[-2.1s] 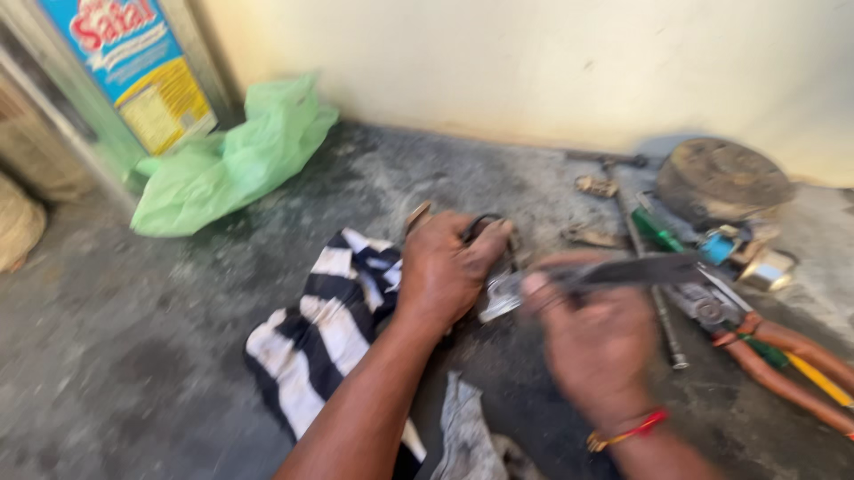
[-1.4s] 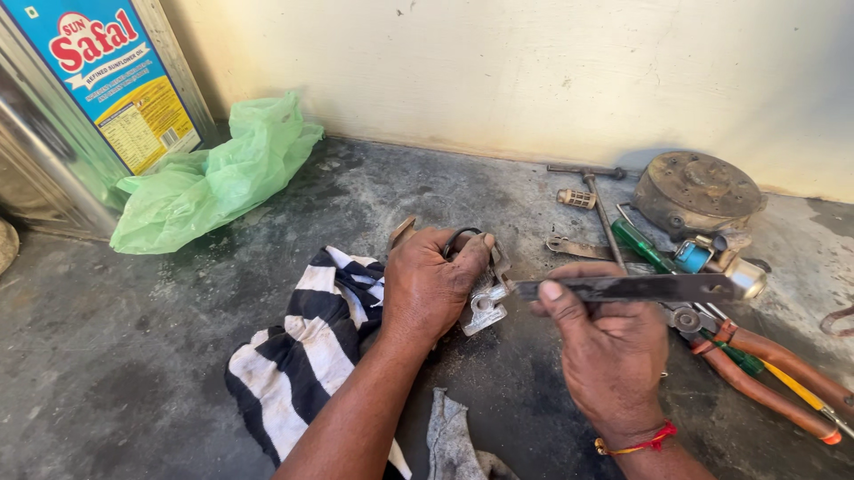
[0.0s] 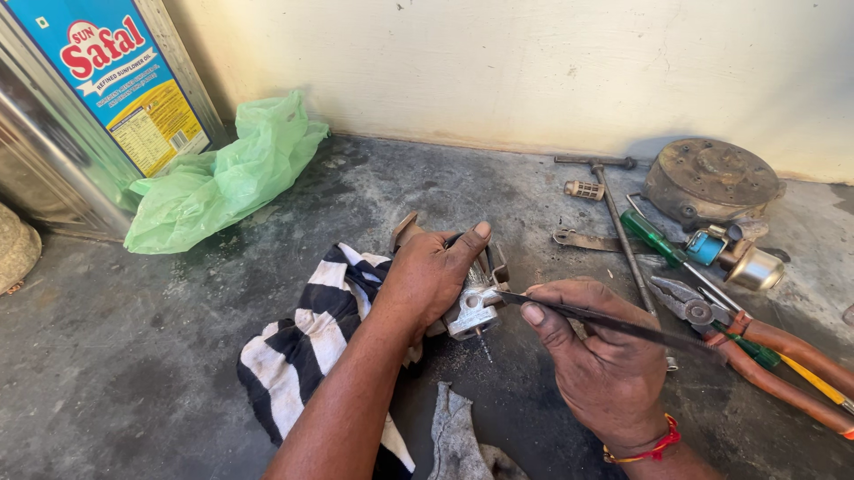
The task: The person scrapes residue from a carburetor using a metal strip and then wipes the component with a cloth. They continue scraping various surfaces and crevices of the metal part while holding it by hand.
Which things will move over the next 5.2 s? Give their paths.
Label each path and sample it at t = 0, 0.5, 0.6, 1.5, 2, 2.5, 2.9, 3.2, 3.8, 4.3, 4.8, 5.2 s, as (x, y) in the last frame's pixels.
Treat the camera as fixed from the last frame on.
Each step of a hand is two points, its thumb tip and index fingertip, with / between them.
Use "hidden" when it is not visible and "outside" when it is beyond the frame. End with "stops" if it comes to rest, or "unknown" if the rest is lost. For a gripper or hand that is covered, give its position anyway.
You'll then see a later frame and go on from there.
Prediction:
metal carburetor part: (475, 292) (474, 292) (471, 293) (474, 292) (474, 295) (477, 293) (472, 297) (479, 294) (471, 290) (467, 290) (465, 280) (473, 272)
flat metal strip: (608, 323) (609, 328) (579, 334) (597, 312) (583, 298) (593, 288) (589, 284) (595, 275) (593, 308) (573, 313) (649, 284) (599, 274)
left hand: (491, 225)/(474, 270) (484, 241)/(476, 269) (486, 238)/(482, 265) (482, 242)/(472, 265) (489, 238)/(476, 264) (486, 239)/(472, 264) (484, 236)/(472, 265) (487, 236)/(475, 262) (479, 237)/(478, 265) (481, 235)/(481, 260) (460, 205)/(473, 238) (455, 217)/(465, 240)
right hand: (533, 313)/(539, 297) (527, 312)/(532, 302) (513, 311)/(521, 299) (505, 308)/(509, 295) (504, 301)/(513, 286) (508, 294)/(512, 282) (508, 287)/(510, 274) (507, 288)/(513, 270) (509, 308)/(516, 294) (508, 314)/(514, 300) (568, 289)/(566, 280) (545, 289)/(537, 289)

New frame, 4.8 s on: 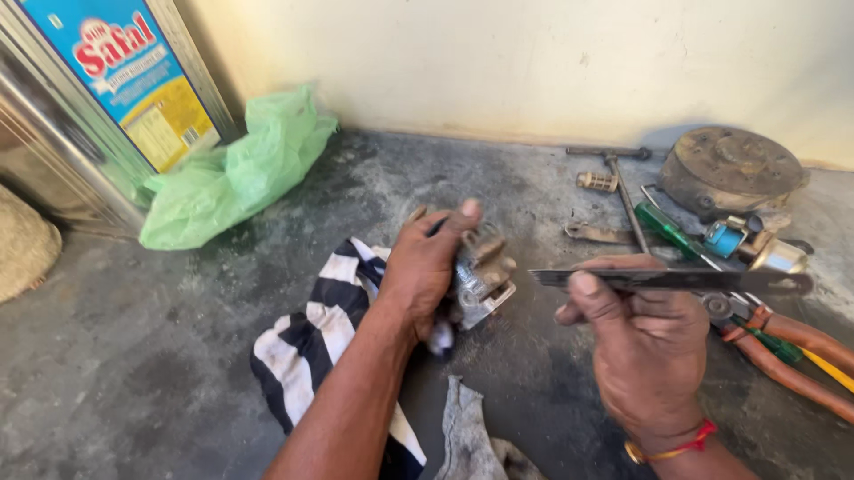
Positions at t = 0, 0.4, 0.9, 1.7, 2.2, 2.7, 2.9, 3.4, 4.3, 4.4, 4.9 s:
metal carburetor part: (478, 276) (486, 269) (479, 279) (470, 278) (467, 277) (463, 273) (462, 275) (472, 277) (474, 277) (481, 279) (460, 273)
flat metal strip: (667, 280) (615, 270) (578, 308) (600, 288) (594, 290) (605, 285) (605, 286) (579, 327) (573, 299) (585, 298) (613, 281)
left hand: (473, 201)/(486, 234) (468, 213)/(478, 237) (463, 202)/(466, 204) (438, 225)/(448, 207) (432, 221)/(444, 208) (429, 223)/(435, 212) (429, 217)/(439, 203) (441, 226)/(451, 212) (445, 224)/(457, 211) (446, 221)/(456, 209) (425, 219)/(434, 211)
right hand: (583, 285)/(581, 276) (560, 286)/(551, 285) (502, 320)/(509, 304) (519, 295)/(528, 285) (511, 302)/(512, 290) (519, 281)/(524, 273) (530, 281)/(533, 269) (512, 296)/(510, 279) (498, 296)/(497, 280) (516, 288)/(514, 272) (541, 291)/(536, 275)

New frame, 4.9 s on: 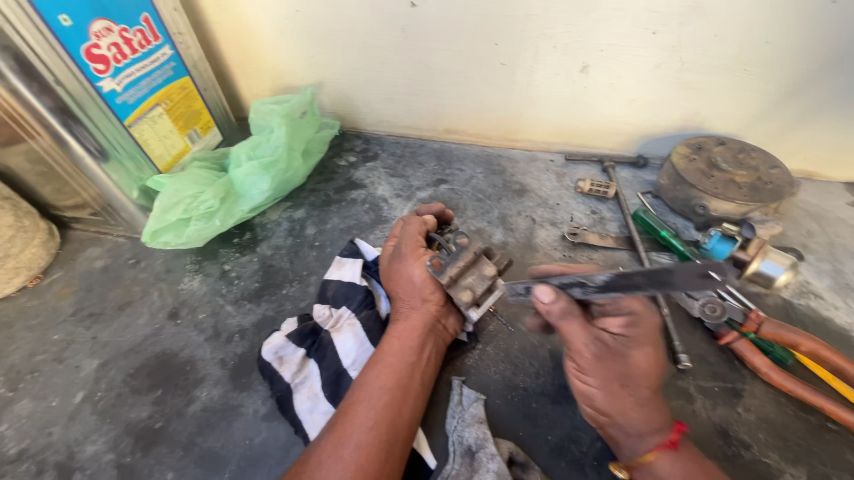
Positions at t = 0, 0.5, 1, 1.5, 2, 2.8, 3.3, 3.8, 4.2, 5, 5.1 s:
flat metal strip: (618, 281) (609, 278) (610, 275) (601, 282) (596, 287) (597, 278) (595, 280) (575, 285) (592, 286) (601, 279) (593, 278)
right hand: (547, 291)/(541, 276) (533, 288)/(528, 277) (532, 293)/(527, 282) (527, 303)/(524, 290) (518, 309)/(513, 297) (519, 304)/(515, 293) (518, 299)/(513, 290) (511, 312)/(510, 302) (522, 307)/(520, 295) (522, 291)/(519, 282) (523, 294)/(517, 285)

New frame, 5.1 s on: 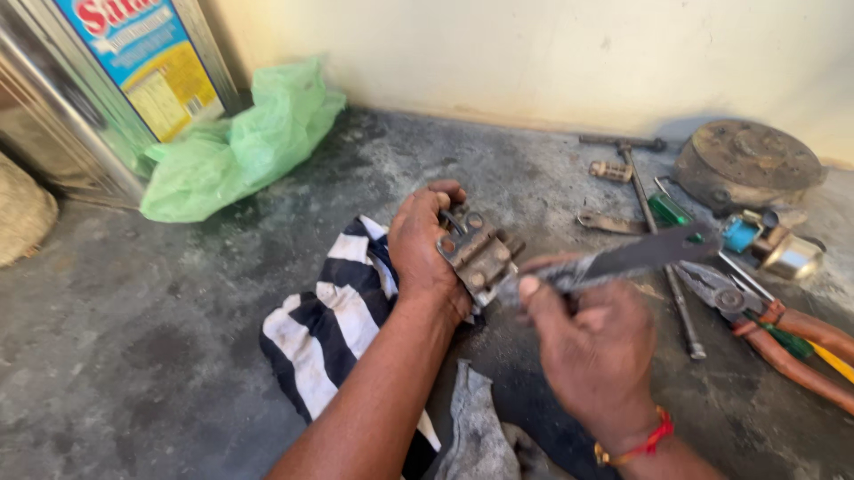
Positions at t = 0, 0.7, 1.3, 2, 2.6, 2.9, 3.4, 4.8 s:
metal carburetor part: (474, 255) (472, 261) (474, 261) (467, 265) (483, 278) (476, 283) stops
flat metal strip: (610, 264) (655, 261) (631, 255) (623, 272) (634, 261) (639, 262) (634, 258) (629, 257)
left hand: (441, 200)/(453, 191) (445, 203)/(459, 187) (449, 202)/(460, 187) (446, 209)/(458, 191) (480, 223)/(499, 184) (478, 229)/(478, 227) (459, 217)/(483, 208) (483, 201)/(490, 214)
right hand: (534, 280)/(528, 270) (575, 266)/(570, 257) (553, 272)/(551, 263) (537, 284)/(534, 273) (563, 273)/(556, 265) (567, 274)/(556, 266) (574, 271)/(564, 272) (566, 269)/(562, 262)

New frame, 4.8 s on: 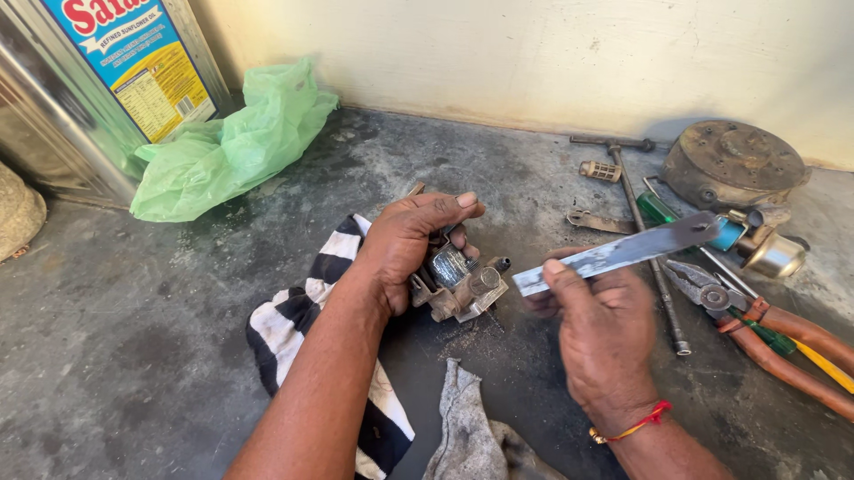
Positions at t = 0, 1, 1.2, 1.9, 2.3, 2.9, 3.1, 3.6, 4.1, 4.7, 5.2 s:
flat metal strip: (615, 255) (600, 263) (586, 270) (569, 271) (587, 281) (553, 291) (572, 282) (550, 286) (574, 276) (577, 300) (574, 324)
right hand: (553, 267)/(549, 261) (535, 273)/(529, 275) (526, 277)/(519, 278) (502, 295)/(499, 291) (514, 289)/(511, 267) (489, 294)/(488, 279) (508, 285)/(510, 269) (491, 291)/(489, 271) (511, 276)/(511, 264) (505, 291)/(512, 282) (502, 291)/(500, 277)

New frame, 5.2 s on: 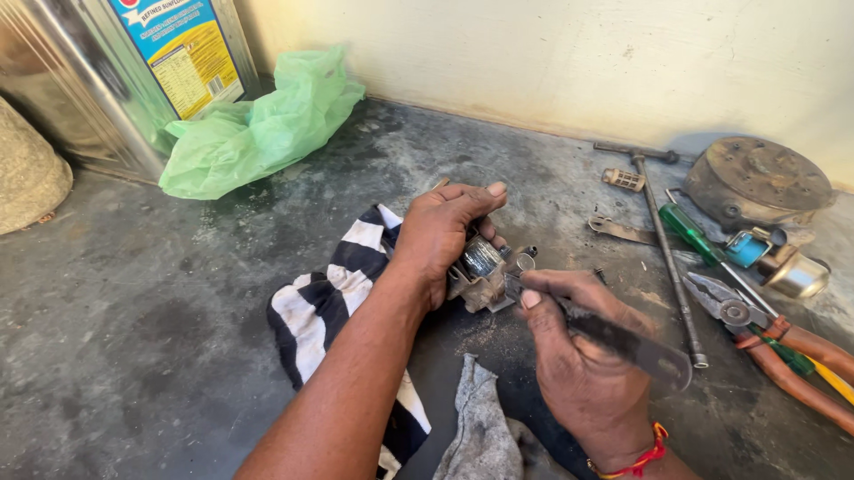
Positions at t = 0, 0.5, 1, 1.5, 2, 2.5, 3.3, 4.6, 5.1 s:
flat metal strip: (603, 332) (599, 333) (619, 325) (600, 354) (591, 354) (581, 354) (589, 358) (580, 359) (592, 324)
left hand: (498, 188)/(497, 206) (494, 187)/(495, 208) (499, 190)/(495, 209) (515, 193)/(510, 208) (512, 187)/(505, 193) (515, 187)/(508, 195) (512, 182)/(506, 193) (501, 175)/(498, 195) (497, 177)/(495, 200)
right hand: (532, 294)/(529, 280) (522, 300)/(518, 285) (535, 303)/(543, 283) (534, 321)/(535, 304) (530, 315)/(537, 303) (523, 308)/(531, 298) (523, 305)/(525, 297) (518, 305)/(530, 297) (532, 295)/(537, 294)

